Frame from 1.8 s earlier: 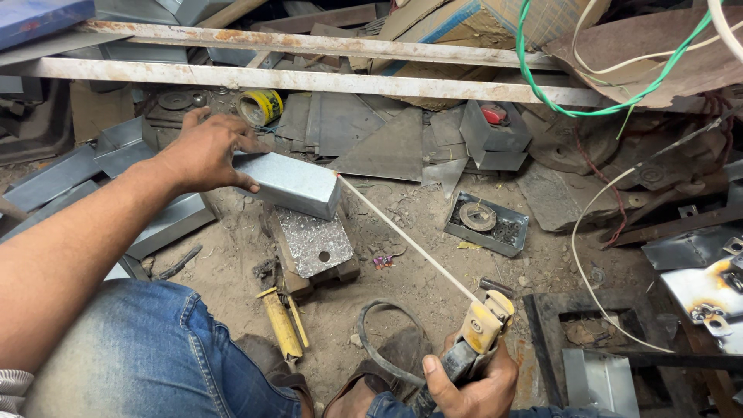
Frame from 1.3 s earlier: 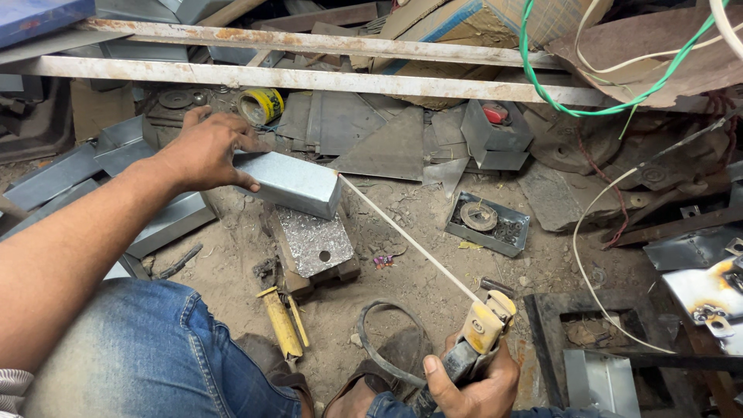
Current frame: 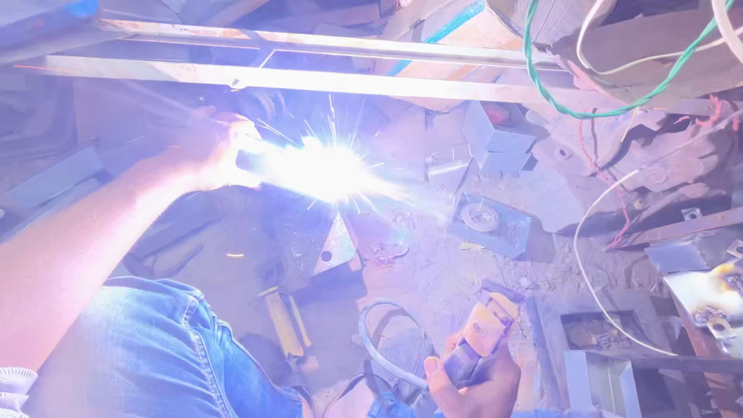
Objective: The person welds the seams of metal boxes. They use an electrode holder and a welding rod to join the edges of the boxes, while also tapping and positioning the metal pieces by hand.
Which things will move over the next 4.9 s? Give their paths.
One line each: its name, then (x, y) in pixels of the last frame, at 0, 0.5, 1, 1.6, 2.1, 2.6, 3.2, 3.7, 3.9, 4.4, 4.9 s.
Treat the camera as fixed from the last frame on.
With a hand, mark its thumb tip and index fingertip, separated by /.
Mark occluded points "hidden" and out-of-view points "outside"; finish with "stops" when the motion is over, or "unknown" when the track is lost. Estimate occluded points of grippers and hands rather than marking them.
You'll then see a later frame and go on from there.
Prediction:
yellow electrode holder with welding rod: (479, 339) (497, 352) (488, 355) (475, 338) (480, 337) (474, 335) (484, 342) (492, 349) (490, 346) (477, 330) (476, 330)
left hand: (256, 186)/(263, 149) (253, 192)/(267, 150) (243, 198)/(251, 154) (233, 197)/(242, 146) stops
right hand: (435, 363)/(457, 335) (449, 370)/(475, 351) (442, 375)/(467, 354) (431, 363)/(456, 344) (433, 357)/(458, 340) (429, 358)/(454, 341) (434, 356)/(459, 341) (446, 372)/(469, 353) (445, 370)/(465, 351) (431, 355)/(455, 338) (430, 357)/(455, 337)

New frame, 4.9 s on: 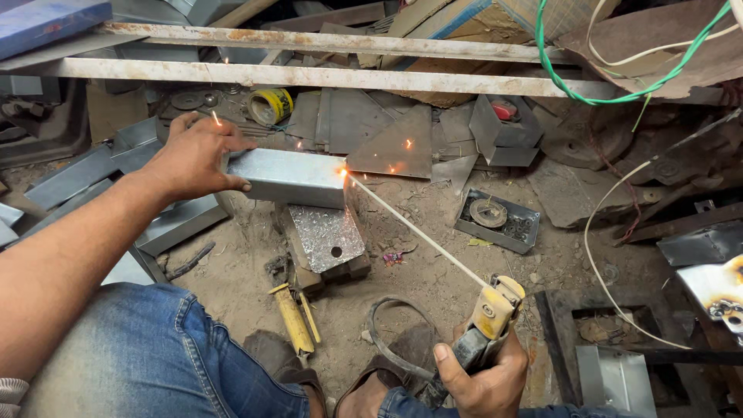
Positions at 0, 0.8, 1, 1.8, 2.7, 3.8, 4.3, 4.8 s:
yellow electrode holder with welding rod: (488, 322) (507, 322) (506, 330) (486, 345) (499, 349) (512, 348) (501, 344) (504, 344)
left hand: (243, 192)/(253, 149) (242, 193)/(251, 146) (243, 195)/(245, 151) (245, 192)/(246, 150) (244, 191)/(254, 147) (245, 192)/(251, 148) (253, 195)/(265, 127) (265, 207)/(279, 153)
right hand: (442, 348)/(466, 329) (459, 339)/(492, 324) (460, 348)/(491, 330) (447, 370)/(467, 352) (456, 365)/(483, 337) (465, 362)/(490, 339) (454, 361)/(479, 342) (457, 360)/(485, 340)

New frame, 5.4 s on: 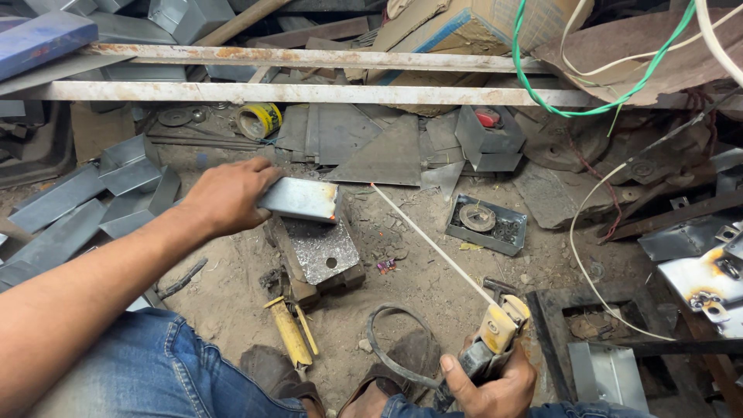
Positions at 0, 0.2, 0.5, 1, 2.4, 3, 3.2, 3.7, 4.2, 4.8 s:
galvanized sheet metal box: (296, 200) (310, 204) (344, 213) (338, 209) (303, 214) (294, 218) (295, 202) (302, 210) (301, 213) (328, 192)
yellow electrode holder with welding rod: (493, 338) (510, 336) (526, 332) (525, 331) (514, 330) (511, 332) (518, 332) (507, 337) (507, 343) (519, 339)
left hand: (266, 216)/(278, 175) (275, 216)/(290, 173) (294, 234)/(313, 178) (291, 234)/(309, 178) (305, 235)/(292, 217) (279, 180)/(285, 183) (272, 172)/(281, 166) (278, 213)/(284, 187) (274, 224)/(280, 183) (297, 211)/(308, 167)
right hand: (450, 360)/(476, 344) (462, 354)/(487, 337) (477, 348)/(500, 334) (474, 348)/(499, 334) (466, 348)/(491, 331) (465, 353)/(489, 337) (467, 353)/(493, 336) (465, 362)/(487, 343) (465, 367)/(490, 345) (473, 360)/(498, 342)

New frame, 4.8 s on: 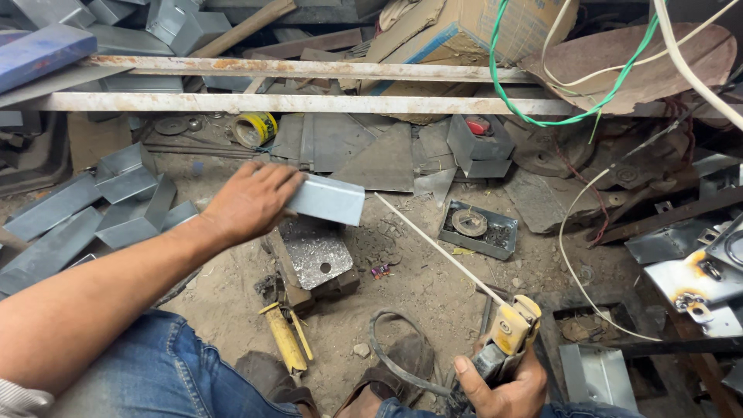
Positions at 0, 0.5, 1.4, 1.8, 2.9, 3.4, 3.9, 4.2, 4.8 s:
galvanized sheet metal box: (319, 199) (294, 213) (289, 213) (290, 213) hidden (290, 214) stops
yellow electrode holder with welding rod: (506, 338) (499, 349) (513, 366) (507, 365) hidden (499, 361) (502, 363) (505, 360) (498, 360)
left hand: (289, 217)/(299, 174) (271, 224)/(278, 183) (257, 223)/(259, 182) stops
right hand: (462, 360)/(486, 342) (458, 374)/(480, 350) (466, 384)/(490, 352) (465, 384)/(490, 353) (466, 388)/(491, 348) (464, 386)/(487, 345) (464, 383)/(491, 342) (468, 382)/(492, 348) (463, 386)/(485, 346)

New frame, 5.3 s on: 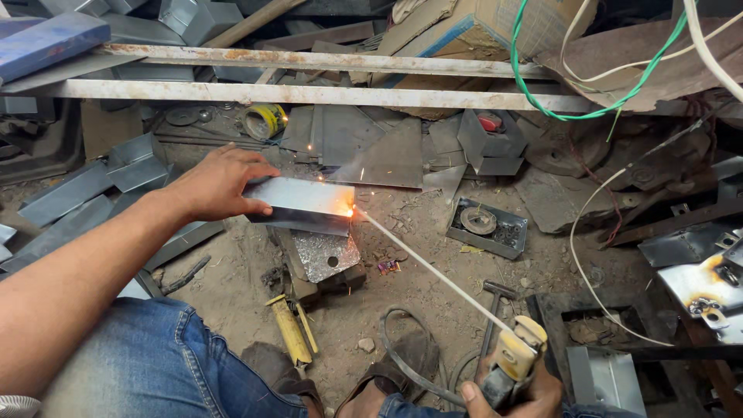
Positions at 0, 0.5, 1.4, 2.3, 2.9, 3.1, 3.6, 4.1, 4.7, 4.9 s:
yellow electrode holder with welding rod: (512, 361) (507, 359) (518, 342) (524, 356) (515, 353) (514, 349) (507, 352) (509, 355) (523, 362) (515, 355)
left hand: (266, 213)/(276, 174) (265, 213)/(276, 175) (268, 214)/(272, 172) (269, 217)/(275, 175) (268, 217)/(276, 173) (267, 219)/(278, 173) (267, 215)/(278, 174) (269, 214)/(277, 174) (268, 214)/(276, 174) (278, 206)/(289, 187)
right hand: (473, 380)/(498, 344) (473, 384)/(498, 342) (478, 366)/(491, 338) (481, 375)/(501, 355) (475, 374)/(494, 355) (475, 372)/(494, 354) (469, 374)/(488, 351) (470, 379)/(493, 345) (480, 381)/(501, 349) (481, 380)/(499, 351)

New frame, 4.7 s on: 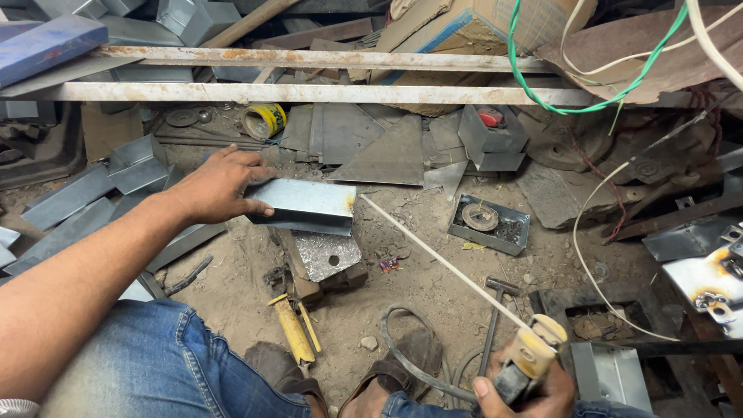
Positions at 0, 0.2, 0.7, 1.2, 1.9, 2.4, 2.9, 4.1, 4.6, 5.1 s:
yellow electrode holder with welding rod: (526, 360) (518, 353) (518, 359) (516, 357) (519, 358) (517, 355) (525, 354) (515, 354) (526, 354) (513, 343)
left hand: (269, 214)/(276, 173) (278, 205)/(289, 186) (269, 213)/(279, 173) (270, 213)/(278, 172) (268, 213)/(281, 175) (270, 208)/(280, 181) (268, 213)/(282, 175) (266, 211)/(277, 177) stops
right hand: (483, 379)/(503, 347) (483, 378)/(501, 349) (482, 382)/(506, 341) (483, 383)/(507, 336) (483, 382)/(503, 349) (479, 380)/(499, 341) (485, 374)/(504, 356) (475, 380)/(494, 355) (485, 373)/(504, 354) (472, 366)/(491, 346)

